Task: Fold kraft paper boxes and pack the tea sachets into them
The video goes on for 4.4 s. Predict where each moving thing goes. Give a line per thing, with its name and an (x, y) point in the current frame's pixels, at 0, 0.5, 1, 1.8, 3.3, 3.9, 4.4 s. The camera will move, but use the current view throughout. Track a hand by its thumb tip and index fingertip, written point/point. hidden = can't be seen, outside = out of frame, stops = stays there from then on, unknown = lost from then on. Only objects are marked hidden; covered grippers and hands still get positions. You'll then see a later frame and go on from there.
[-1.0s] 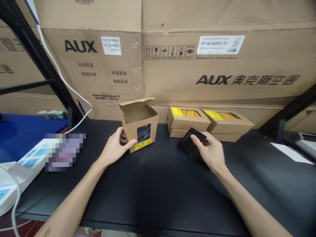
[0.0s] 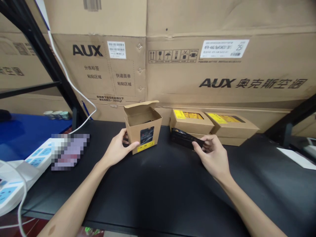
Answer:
black tea sachet: (187, 140) (152, 116) (142, 122) (143, 125) (147, 123) stops
black tea sachet: hidden (209, 166) (209, 166) (209, 166) (190, 153) (193, 155) (204, 149)
right hand: (192, 141)/(200, 142) (177, 120)/(166, 118) (145, 119)/(144, 123) (154, 126)/(153, 129) (186, 168)/(186, 160) (192, 160)/(189, 154) (213, 142)/(213, 143)

